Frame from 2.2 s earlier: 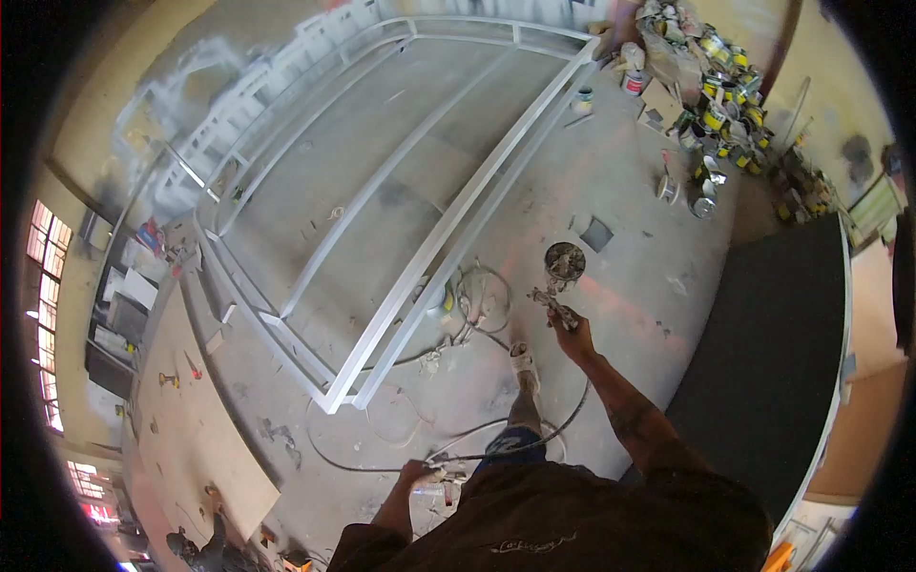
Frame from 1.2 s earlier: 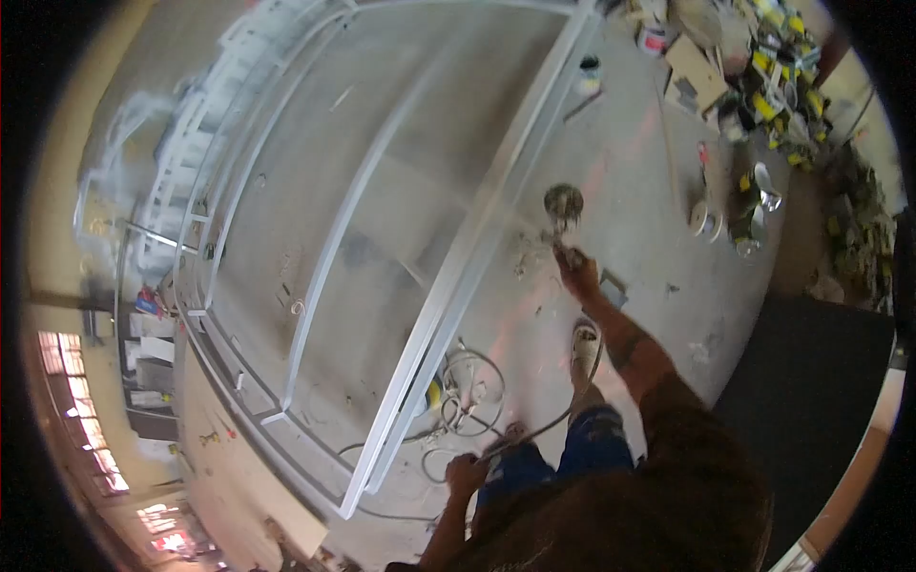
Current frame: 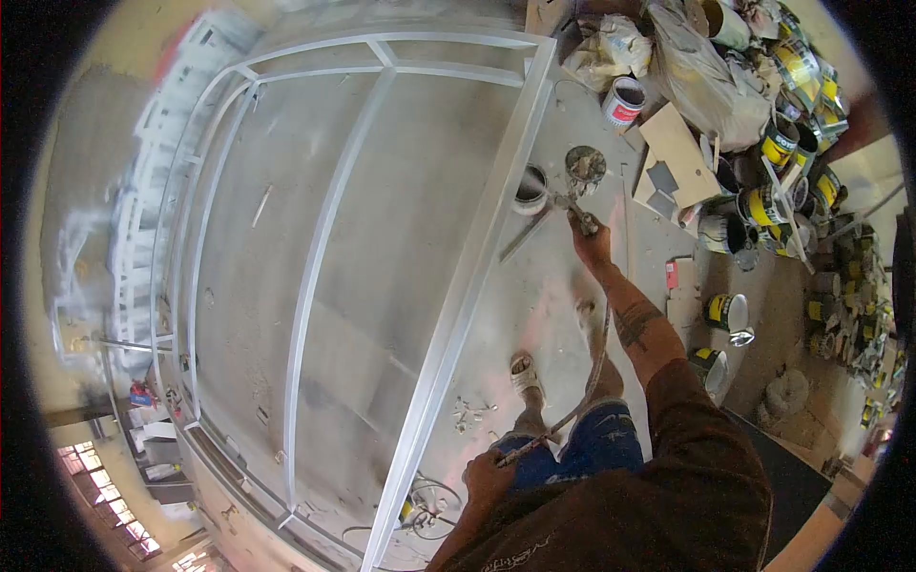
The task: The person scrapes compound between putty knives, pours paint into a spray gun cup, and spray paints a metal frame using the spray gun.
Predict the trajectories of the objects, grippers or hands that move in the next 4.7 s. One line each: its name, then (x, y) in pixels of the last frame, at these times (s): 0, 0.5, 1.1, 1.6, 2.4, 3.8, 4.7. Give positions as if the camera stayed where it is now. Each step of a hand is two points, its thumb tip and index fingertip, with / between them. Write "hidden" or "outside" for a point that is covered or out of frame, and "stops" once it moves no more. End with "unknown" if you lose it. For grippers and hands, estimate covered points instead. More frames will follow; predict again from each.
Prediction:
metal spray gun with paint cup: (580, 190) (612, 82) (616, 74) (567, 218) (473, 434) (624, 40) (597, 78)
grey air hose: (535, 442) (614, 349) (628, 340) (597, 442) (577, 539) (618, 374) (613, 369)
left hand: (513, 458)/(504, 452) (607, 369)/(596, 375) (624, 357)/(613, 366) (582, 460)/(575, 465) (566, 554)/(562, 558) (608, 413)/(593, 418) (589, 384)/(589, 406)
right hand: (571, 212)/(575, 215) (600, 99)/(605, 99) (610, 91)/(612, 91) (570, 246)/(572, 246) (491, 444)/(492, 439) (608, 47)/(618, 57) (589, 91)/(591, 94)

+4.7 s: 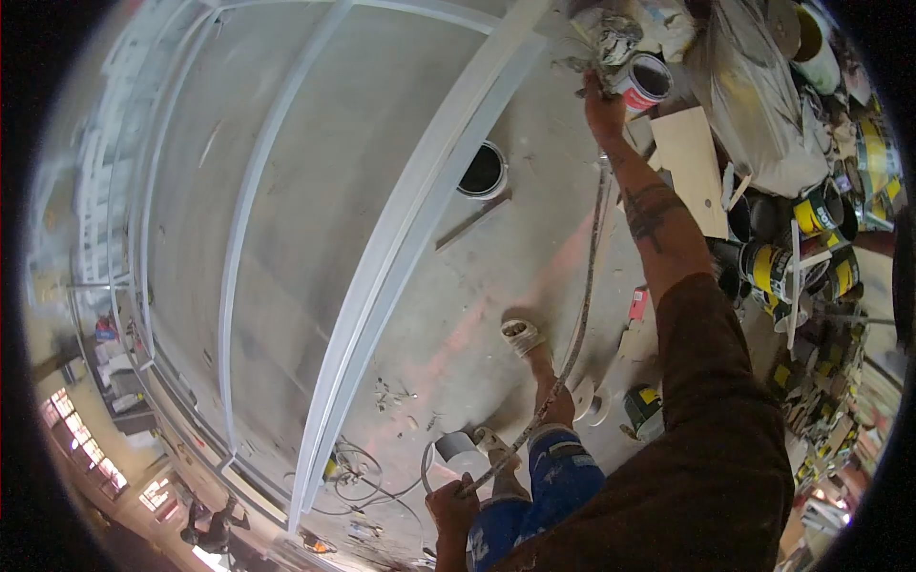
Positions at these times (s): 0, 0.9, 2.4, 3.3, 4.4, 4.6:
metal spray gun with paint cup: (607, 54) (614, 83) (610, 80) (603, 56) (508, 151) (479, 193)
grey air hose: (504, 460) (497, 407) (510, 421) (502, 424) (481, 503) (473, 521)
left hand: (469, 474)/(465, 493) (481, 430)/(470, 450) (495, 431)/(484, 451) (484, 434)/(476, 455) (442, 503)/(445, 521) (436, 522)/(441, 537)
right hand: (588, 72)/(591, 74) (607, 87)/(598, 88) (603, 88)/(603, 90) (592, 61)/(602, 68) (499, 178)/(520, 182) (477, 225)/(499, 226)

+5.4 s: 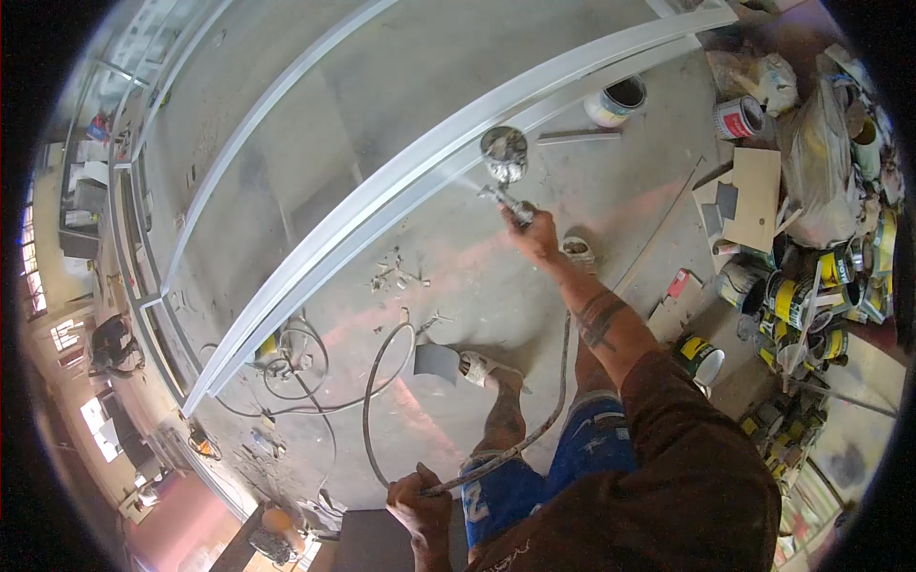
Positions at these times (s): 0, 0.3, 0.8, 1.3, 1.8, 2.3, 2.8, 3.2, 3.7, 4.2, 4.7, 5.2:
metal spray gun with paint cup: (502, 174) (541, 153) (702, 76) (755, 72) (701, 101) (687, 114) (748, 99) (690, 110) (560, 178) (434, 257) (541, 195) (419, 261)
grey air hose: (479, 470) (505, 449) (618, 349) (630, 297) (616, 327) (634, 319) (627, 281) (617, 324) (520, 444) (457, 483) (450, 491) (410, 524)
left hand: (422, 466)/(427, 490) (445, 445)/(448, 469) (571, 339)/(573, 366) (598, 292)/(599, 317) (576, 311)/(574, 339) (601, 295)/(595, 322) (605, 268)/(600, 293) (579, 309)/(582, 332) (480, 432)/(482, 454) (418, 481)/(421, 500) (413, 485)/(418, 506) (385, 520)/(390, 537)
right hand: (504, 205)/(514, 211) (537, 183)/(546, 191) (691, 85)/(691, 96) (741, 64)/(741, 82) (689, 108)/(685, 115) (676, 129)/(672, 132) (734, 89)/(734, 99) (674, 121)/(672, 127) (549, 202)/(554, 211) (437, 284)/(443, 285) (521, 221)/(526, 227) (414, 287)/(426, 295)

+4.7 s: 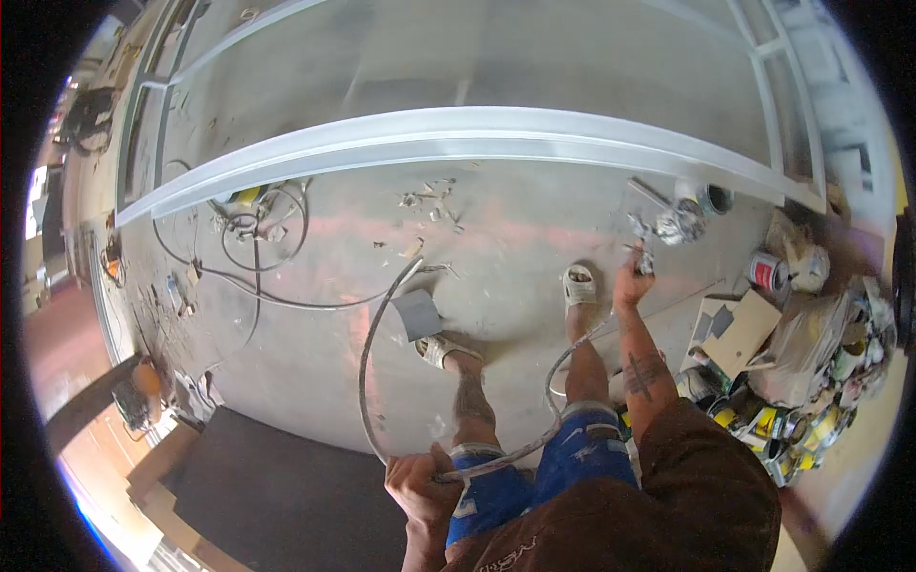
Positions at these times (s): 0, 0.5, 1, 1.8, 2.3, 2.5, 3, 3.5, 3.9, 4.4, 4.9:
metal spray gun with paint cup: (661, 233) (528, 211) (367, 224) (622, 243) (532, 204) (450, 193) (277, 208) (269, 207) (382, 190) (422, 215) (231, 223)
grey air hose: (484, 468) (392, 490) (332, 496) (341, 477) (310, 467) (259, 451) (196, 433) (191, 434) (199, 426) (188, 406) (147, 392)
left hand: (432, 448)/(433, 475) (347, 473)/(349, 496) (297, 481)/(302, 500) (302, 449)/(303, 465) (273, 435)/(272, 460) (233, 424)/(232, 446) (182, 419)/(184, 435) (177, 417)/(179, 435) (179, 405)/(180, 424) (170, 385)/(169, 404) (137, 381)/(138, 397)
right hand: (634, 241)/(627, 247) (502, 231)/(502, 246) (353, 253)/(360, 252) (591, 247)/(588, 245) (501, 221)/(503, 225) (424, 216)/(431, 219) (266, 229)/(278, 228) (258, 227)/(268, 225) (357, 205)/(370, 215) (389, 216)/(400, 225) (221, 232)/(231, 232)

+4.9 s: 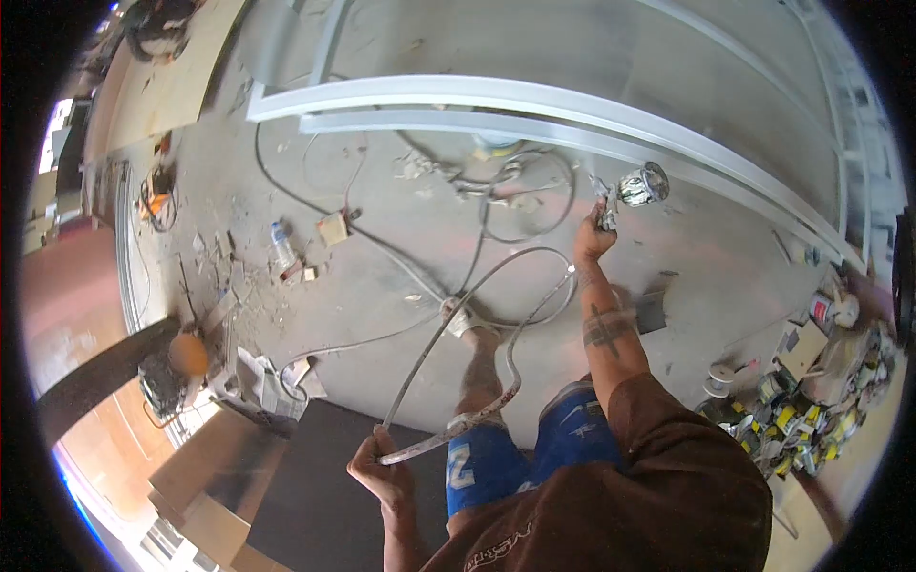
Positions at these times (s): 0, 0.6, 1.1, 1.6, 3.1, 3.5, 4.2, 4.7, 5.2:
metal spray gun with paint cup: (627, 193) (500, 161) (664, 214) (600, 212) (434, 152) (426, 164) (345, 167) (584, 205) (729, 314)
grey air hose: (426, 445) (355, 437) (414, 439) (351, 417) (232, 358) (225, 365) (241, 374) (335, 399) (460, 457)
left hand: (378, 428)/(384, 459) (310, 423)/(320, 453) (364, 423)/(369, 452) (314, 397)/(316, 426) (208, 341)/(211, 368) (205, 348)/(206, 371) (215, 369)/(220, 394) (290, 387)/(290, 415) (412, 441)/(401, 471)
right hand: (600, 197)/(599, 199) (474, 184)/(476, 190) (636, 215)/(631, 223) (573, 214)/(573, 219) (403, 165)/(413, 175) (394, 171)/(409, 178) (327, 195)/(341, 197) (550, 209)/(552, 218) (703, 306)/(705, 305)

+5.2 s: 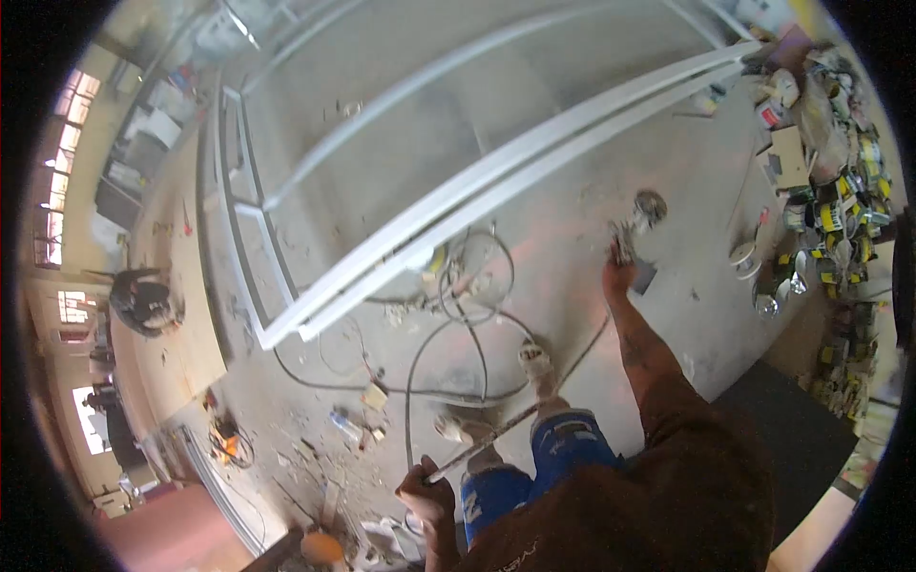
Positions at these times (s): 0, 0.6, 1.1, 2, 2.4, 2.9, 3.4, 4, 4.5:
metal spray gun with paint cup: (637, 223) (759, 373) (776, 424) hidden hidden hidden (803, 189) stops
grey air hose: (465, 456) (504, 422) (546, 421) (622, 391) (594, 375) (585, 373) (662, 378) (666, 372) (672, 390)
left hand: (424, 456)/(430, 481) (452, 474)/(450, 482) (509, 495)/(505, 498) (627, 436)/(618, 442) (616, 424)/(611, 429) (610, 414)/(604, 421) (699, 400)/(695, 407) (707, 393)/(701, 403) (705, 417)/(704, 423)
right hand: (609, 241)/(616, 237) (741, 371)/(730, 369) (769, 403)/(764, 401) (778, 340)/(774, 346) (780, 280)/(776, 288) (778, 227)/(772, 237) (778, 187)/(772, 198) (790, 191)/(783, 203) (785, 200)/(786, 201)

